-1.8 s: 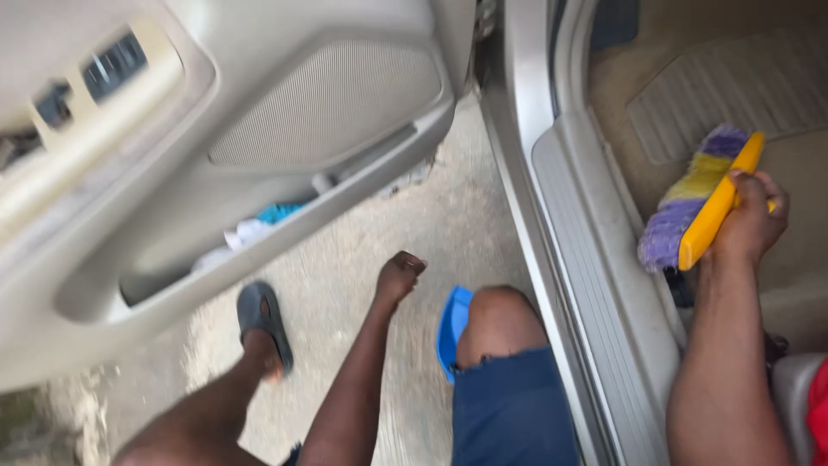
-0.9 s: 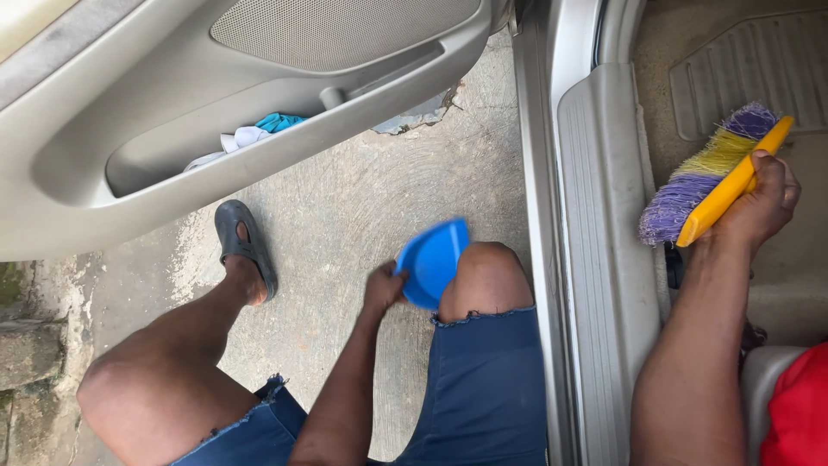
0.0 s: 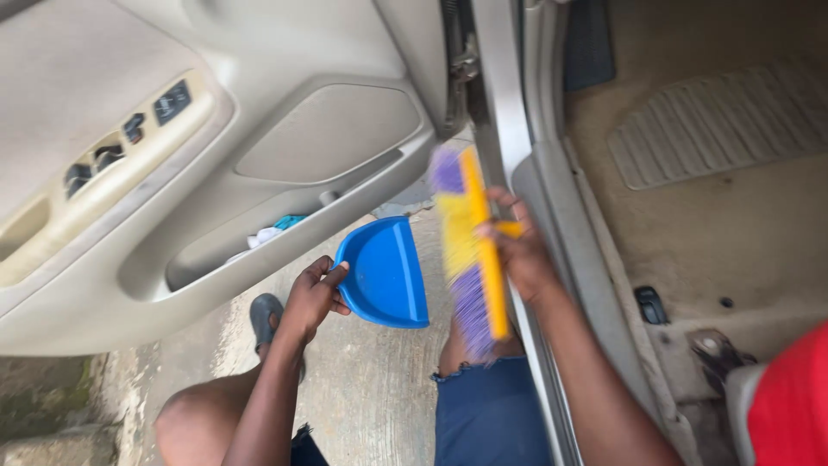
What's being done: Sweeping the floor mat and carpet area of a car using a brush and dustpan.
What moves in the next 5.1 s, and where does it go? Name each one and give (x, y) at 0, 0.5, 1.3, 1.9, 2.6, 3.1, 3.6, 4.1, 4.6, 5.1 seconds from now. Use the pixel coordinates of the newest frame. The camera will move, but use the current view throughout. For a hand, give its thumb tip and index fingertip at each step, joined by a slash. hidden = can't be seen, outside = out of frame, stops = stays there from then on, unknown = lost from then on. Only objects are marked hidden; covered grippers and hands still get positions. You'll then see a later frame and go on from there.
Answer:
yellow brush head with purple and yellow bristles: (474, 246) (405, 307) (425, 279) (562, 235) (625, 241) (627, 255) (638, 259) (630, 268) (635, 296) (738, 278)
blue plastic dustpan: (384, 273) (328, 293) (341, 275) (500, 187) (594, 174) (608, 202) (577, 219) (560, 221) (568, 232) (584, 239)
left hand: (346, 261)/(346, 280) (303, 288)/(299, 309) (274, 285)/(269, 291) (374, 177)/(366, 174) (538, 190)/(546, 174) (550, 240)/(579, 216) (538, 223)/(556, 215) (536, 223)/(550, 213) (541, 226)/(553, 218) (542, 227)/(557, 218)
right hand: (482, 232)/(491, 193) (395, 303)/(421, 265) (444, 255)/(452, 223) (610, 224)/(577, 206) (678, 247)/(665, 218) (683, 262)/(686, 236) (676, 268)/(702, 253) (683, 273)/(694, 264) (617, 270)/(704, 267) (730, 238)/(752, 244)

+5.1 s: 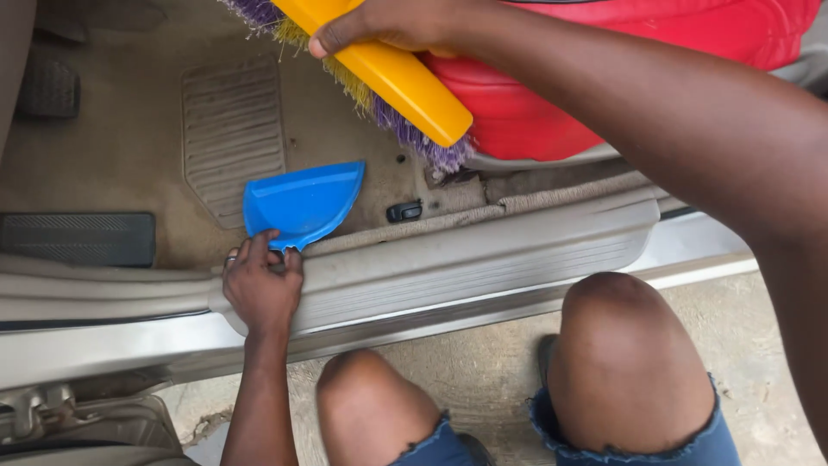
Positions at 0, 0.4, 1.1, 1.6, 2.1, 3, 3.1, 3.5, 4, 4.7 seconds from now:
yellow brush head with purple and yellow bristles: (360, 62) (339, 56) (327, 0) (321, 8) (266, 63) (301, 107) (312, 94) (278, 106) (316, 32) (231, 59)
blue plastic dustpan: (303, 205) (297, 194) (341, 156) (354, 137) (351, 128) (359, 140) (360, 135) (359, 133) (356, 123) (331, 111)
left hand: (289, 254)/(278, 236) (278, 249)/(273, 228) (387, 179)/(396, 153) (414, 148)/(414, 137) (397, 138)/(398, 126) (401, 133)/(404, 128) (401, 136)/(405, 131) (400, 136)/(403, 132) (398, 133)/(399, 126) (305, 108)/(231, 74)
right hand: (314, 54)/(324, 45) (306, 48)/(304, 41) outside outside (282, 89)/(231, 60) (283, 132)/(238, 114) (303, 127)/(255, 112) (268, 133)/(224, 117) (298, 66)/(245, 24) (225, 77)/outside

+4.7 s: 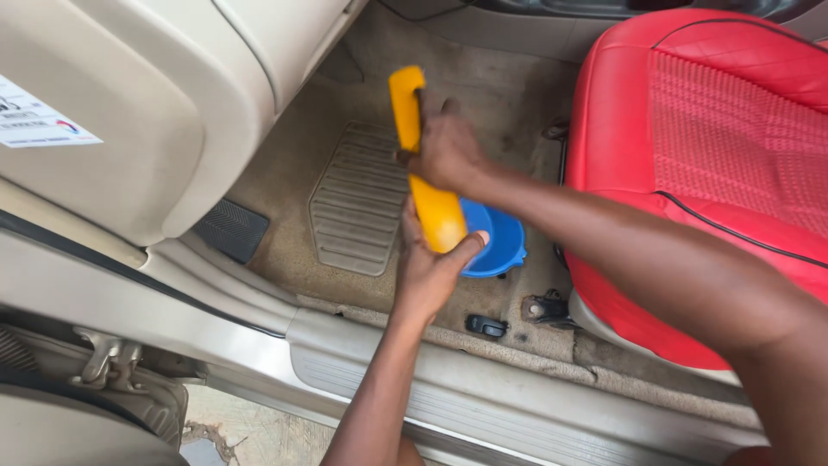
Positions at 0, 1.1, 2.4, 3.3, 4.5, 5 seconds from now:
yellow brush head with purple and yellow bristles: (426, 162) (321, 183) (370, 194) stops
blue plastic dustpan: (489, 239) (462, 228) (450, 234) (509, 255) stops
left hand: (472, 229)/(423, 174) (315, 209)/(292, 173) (414, 179)/(410, 175) (465, 214)/(467, 231) (566, 235)/(563, 251) (538, 226)/(546, 230)
right hand: (399, 161)/(425, 85) (503, 230)/(505, 206) (487, 239)/(502, 205) (488, 202)/(474, 189) (597, 258)/(581, 245) (568, 238)/(556, 227)

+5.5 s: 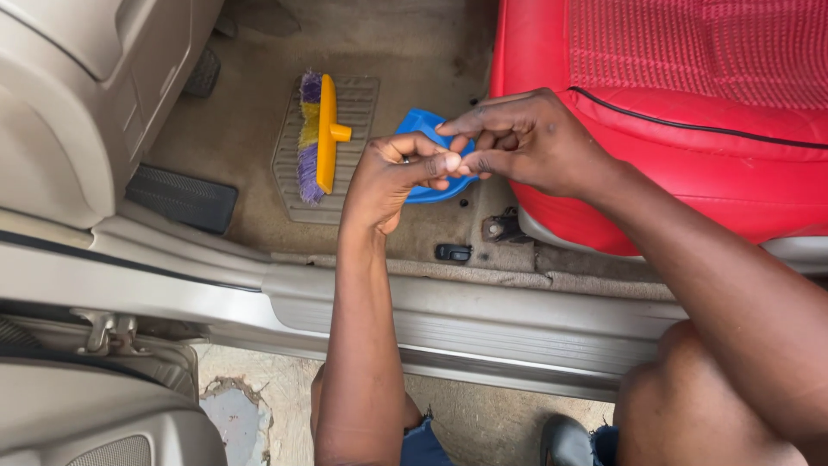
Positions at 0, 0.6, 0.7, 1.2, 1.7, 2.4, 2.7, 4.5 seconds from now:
left hand: (449, 156)/(446, 161) (440, 150)/(448, 144) (441, 147)/(448, 141) (440, 131)/(442, 122) (441, 126)/(443, 154) (432, 126)/(433, 136) (418, 121)/(411, 143) (246, 405)/(245, 400)
right hand: (466, 162)/(444, 136) (467, 132)/(456, 133) (467, 131)/(457, 133) (466, 130)/(454, 131) (459, 129)/(455, 131) (467, 147)/(451, 131) (460, 157)/(452, 136) (489, 125)/(492, 113)

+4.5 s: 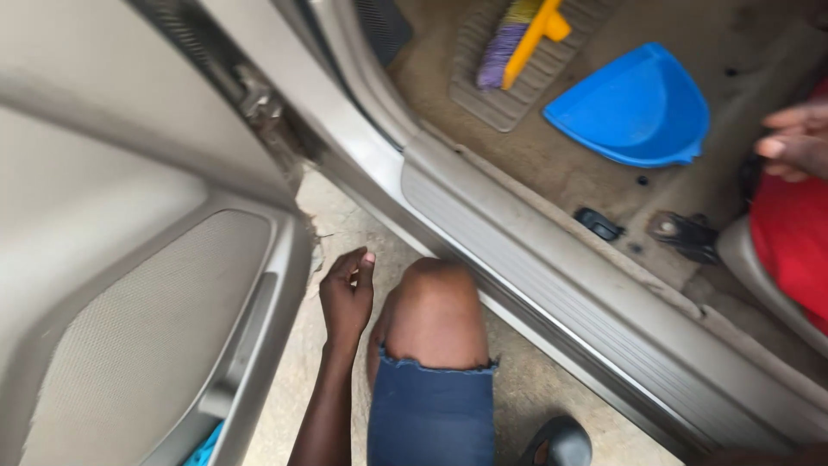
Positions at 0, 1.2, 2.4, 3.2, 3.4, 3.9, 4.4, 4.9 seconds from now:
yellow brush head with purple and yellow bristles: (525, 32) (545, 38) (516, 26) (556, 52) (588, 89) (529, 58) (534, 58) (527, 46)
blue plastic dustpan: (631, 110) (638, 122) (668, 106) (659, 111) (665, 113) (691, 87) (712, 84) (695, 112)
left hand: (369, 255)/(367, 250) (552, 82)/(571, 19) (526, 40)/outside (571, 68)/(571, 13) (597, 99)/(603, 40) (553, 76)/(543, 11) (555, 76)/(548, 10) (557, 60)/(543, 11)
right hand: (772, 142)/(781, 131) (676, 162)/(721, 141) (717, 124)/(745, 122) (713, 128)/(758, 119) (719, 125)/(748, 118) (725, 105)/(794, 96) (747, 108)/(806, 102) (725, 140)/(791, 131)

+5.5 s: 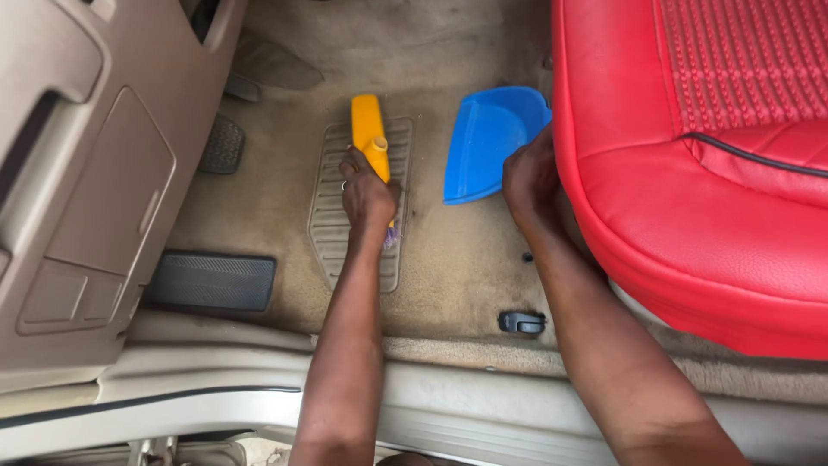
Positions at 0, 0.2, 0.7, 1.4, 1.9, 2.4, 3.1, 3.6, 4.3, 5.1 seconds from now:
yellow brush head with purple and yellow bristles: (375, 160) (438, 167) (443, 171) (431, 169) (360, 153) (367, 129) (418, 135) (408, 143) (376, 171) (426, 175)
blue plastic dustpan: (493, 141) (499, 145) (495, 146) (493, 151) (489, 155) (491, 153) (489, 151) (491, 157) (484, 161) (488, 163)
left hand: (399, 189)/(352, 148) (444, 201)/(405, 151) (449, 209)/(411, 158) (435, 197)/(405, 148) (372, 178)/(334, 134) (383, 167)/(345, 116) (416, 170)/(395, 108) (413, 177)/(387, 120) (390, 190)/(361, 153) (426, 200)/(394, 142)
right hand: (541, 157)/(566, 129) (538, 156)/(563, 128) (542, 156)/(553, 137) (545, 155)/(555, 139) (536, 161)/(558, 137) (533, 160)/(570, 123) (529, 161)/(562, 130) (532, 162)/(567, 131) (531, 159)/(558, 135) (523, 165)/(564, 131)

